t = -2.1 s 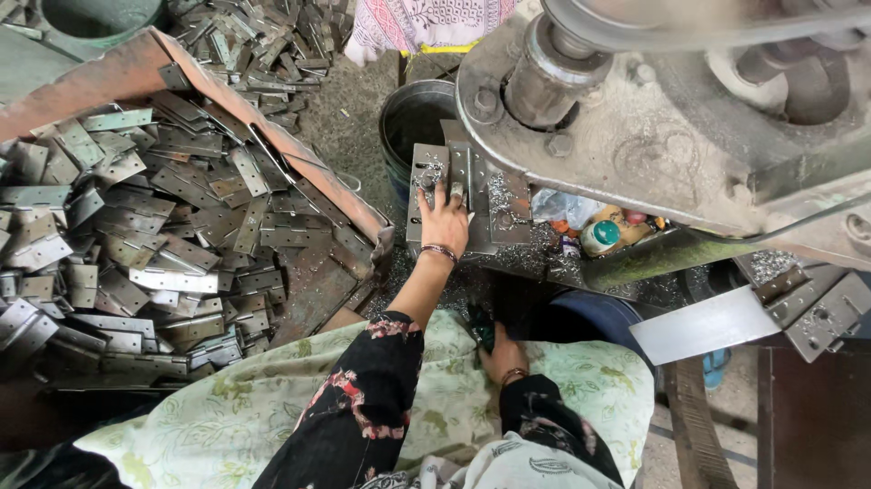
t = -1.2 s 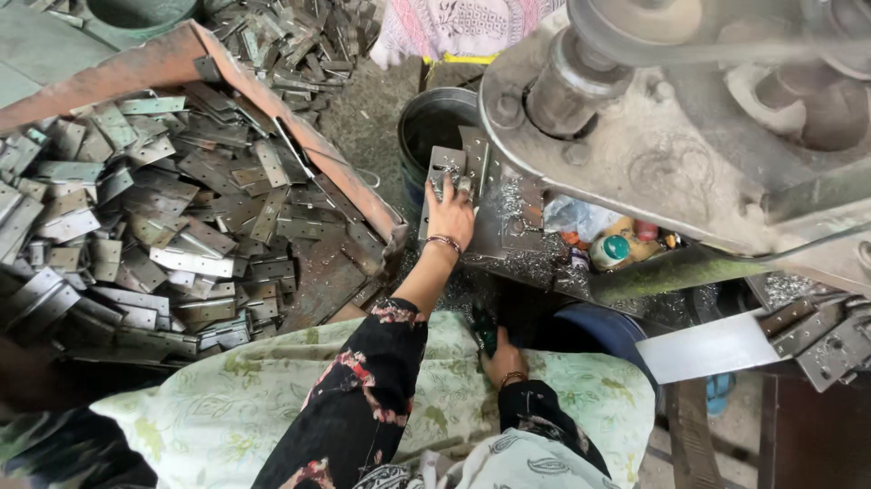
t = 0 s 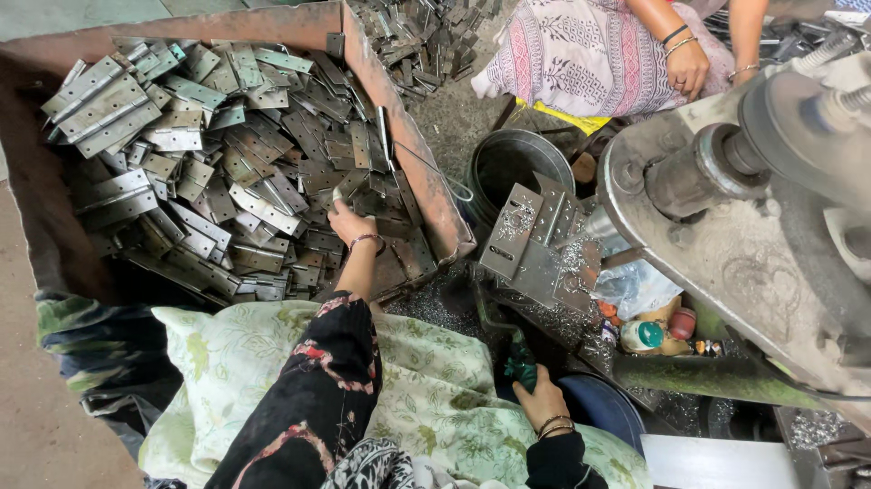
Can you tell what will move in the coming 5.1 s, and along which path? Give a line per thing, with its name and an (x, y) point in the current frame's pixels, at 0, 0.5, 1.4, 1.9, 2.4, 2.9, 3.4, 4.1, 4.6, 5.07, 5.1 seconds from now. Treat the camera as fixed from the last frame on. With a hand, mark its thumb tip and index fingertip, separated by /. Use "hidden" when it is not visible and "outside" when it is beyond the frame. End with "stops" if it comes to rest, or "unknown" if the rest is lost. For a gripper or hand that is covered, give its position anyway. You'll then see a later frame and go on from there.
drill lever with green-wrapped handle: (521, 364) (520, 375) (513, 379) (500, 379) (501, 377) (512, 383) (504, 383) (501, 370) (514, 383) (518, 381) (521, 378)
steel hinge: (365, 204) (417, 237) (533, 275) (534, 271) (541, 253) (546, 241) (548, 237) (555, 217) (536, 276) (548, 317) (555, 319)
left hand: (370, 212)/(338, 190) (409, 238)/(421, 220) (511, 305)/(527, 295) (511, 299)/(514, 286) (521, 287)/(515, 276) (527, 275)/(527, 264) (529, 269)/(534, 252) (535, 246)/(533, 236) (518, 304)/(523, 281) (529, 327)/(537, 314) (530, 327)/(539, 314)
right hand: (516, 385)/(537, 366) (511, 392)/(532, 374) (500, 392)/(524, 380) (494, 385)/(521, 372) (496, 384)/(523, 371) (492, 387)/(521, 374) (492, 385)/(521, 369) (497, 381)/(525, 371) (501, 394)/(524, 382) (513, 381)/(535, 368) (518, 377)/(536, 365)

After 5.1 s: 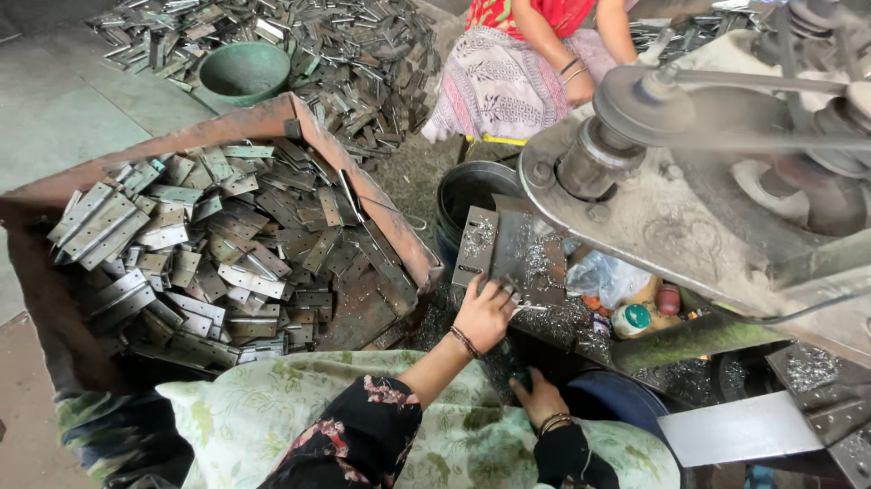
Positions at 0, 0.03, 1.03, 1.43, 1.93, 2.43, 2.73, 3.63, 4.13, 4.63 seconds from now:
steel hinge: (519, 302) (524, 301) (507, 278) (509, 264) (505, 269) (508, 250) (510, 242) (514, 220) stops
left hand: (504, 315)/(509, 301) (505, 314)/(510, 301) (497, 322)/(498, 291) (488, 297)/(494, 284) (490, 302)/(491, 289) (494, 285)/(493, 274) (500, 278)/(500, 268) (506, 252)/(504, 240) (461, 282)/(467, 264) (343, 260)/(318, 260)
right hand: (512, 376)/(531, 360) (515, 371)/(531, 357) (513, 346)/(520, 313) (499, 391)/(522, 360) (496, 400)/(518, 369) (498, 393)/(523, 364) (495, 393)/(518, 367) (500, 390)/(524, 365) (510, 392)/(530, 369) (514, 388)/(534, 365)

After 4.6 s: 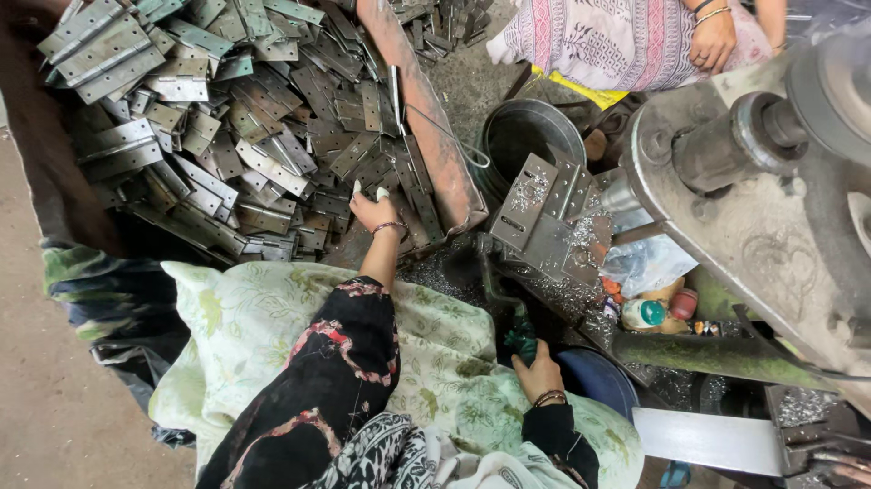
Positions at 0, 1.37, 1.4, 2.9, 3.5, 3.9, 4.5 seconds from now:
drill lever with green-wrapped handle: (521, 337) (517, 352) (516, 352) (505, 345) (513, 352) (504, 348) (506, 341)
steel hinge: (377, 186) (527, 256) (542, 270) (554, 223) (561, 207) (562, 208) (568, 191)
left hand: (377, 182)/(348, 173) (510, 273)/(529, 262) (521, 281)/(538, 270) (533, 252)/(533, 243) (540, 240)/(539, 232) (539, 239)/(541, 229) (548, 215)/(549, 204)
right hand: (513, 357)/(538, 339) (508, 365)/(531, 348) (508, 365)/(531, 348) (497, 356)/(527, 338) stops

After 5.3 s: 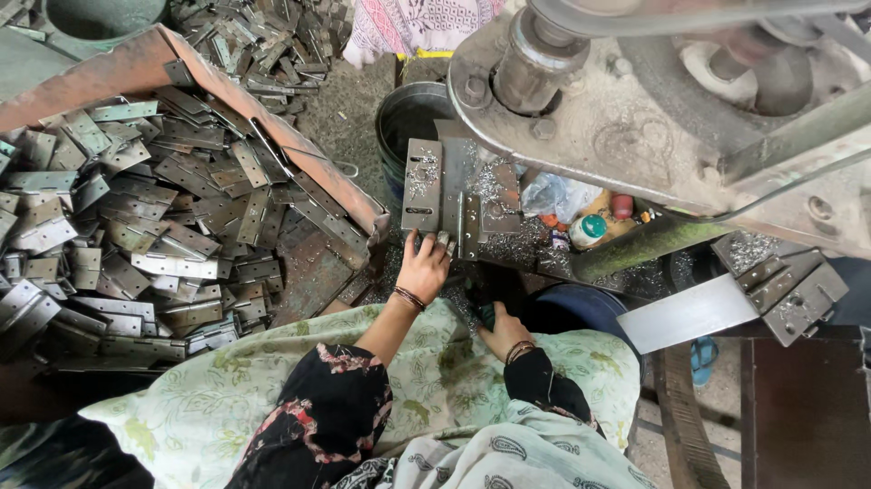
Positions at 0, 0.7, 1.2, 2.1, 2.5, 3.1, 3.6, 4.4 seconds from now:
steel hinge: (460, 225) (490, 218) (460, 210) (458, 182) (458, 180) (461, 162) (460, 146) (460, 145)
left hand: (445, 264)/(445, 252) (453, 212)/(457, 193) (453, 246)/(450, 221) (452, 220)/(447, 213) (451, 217)/(448, 208) (456, 201)/(455, 187) (455, 176)/(450, 168) (456, 182)/(452, 171)
right hand: (478, 326)/(497, 301) (504, 238)/(514, 230) (473, 276)/(481, 247) (471, 328)/(489, 301) stops

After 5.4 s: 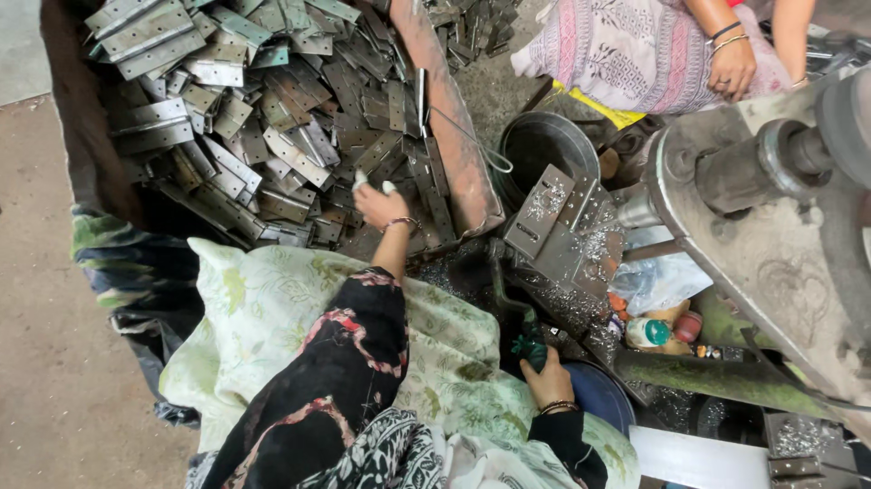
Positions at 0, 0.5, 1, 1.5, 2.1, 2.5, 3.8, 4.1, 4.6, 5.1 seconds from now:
drill lever with green-wrapped handle: (531, 345) (527, 342) (526, 348) (525, 359) (527, 361) (518, 354) (516, 356) (521, 359) (510, 353) (514, 353)
steel hinge: (381, 177) (390, 155) (383, 150) (496, 240) (560, 262) (558, 241) (560, 232) (566, 230) (566, 232) (578, 216)
left hand: (388, 177)/(358, 169) (401, 155)/(372, 141) (383, 158)/(370, 136) (489, 237)/(496, 218) (530, 290)/(555, 281) (531, 274)/(535, 263) (546, 265)/(542, 254) (548, 259)/(544, 248) (542, 264)/(542, 251) (558, 248)/(557, 237)
right hand: (522, 361)/(546, 346) (518, 357)/(540, 343) (514, 360)/(538, 347) (511, 372)/(534, 359) (511, 368)/(537, 355) (506, 365)/(537, 349) (505, 360)/(536, 345) stops

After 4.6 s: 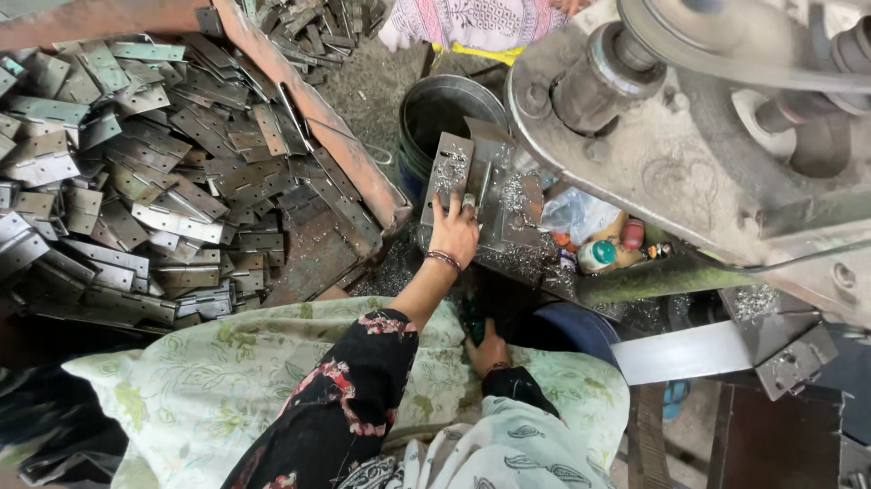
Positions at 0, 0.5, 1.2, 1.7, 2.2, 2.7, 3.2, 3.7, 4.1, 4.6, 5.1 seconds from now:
drill lever with green-wrapped handle: (475, 325) (478, 323) (482, 320) (475, 322) (490, 325) (487, 322) (497, 330) (490, 322) (485, 316) (477, 321) (474, 322)
steel hinge: (483, 190) (489, 170) (486, 156) (488, 154) (479, 220) (490, 229) (518, 253) (480, 209) stops
left hand: (472, 229)/(469, 216) (482, 208)/(479, 198) (481, 191)/(475, 183) (479, 183)/(475, 171) (463, 256)/(464, 236) (469, 243)/(474, 226) (482, 233)/(495, 218) (464, 254)/(469, 219) (464, 242)/(464, 229) (473, 243)/(466, 224) (473, 239)/(469, 220)
right hand: (466, 329)/(491, 306) (469, 330)/(496, 308) (464, 327)/(487, 305) (468, 330)/(493, 304) (475, 337)/(496, 313) (476, 329)/(499, 310) (522, 263)/(532, 254) (489, 269)/(491, 237) (471, 310)/(491, 280) (467, 329)/(495, 299) (468, 333)/(493, 301)

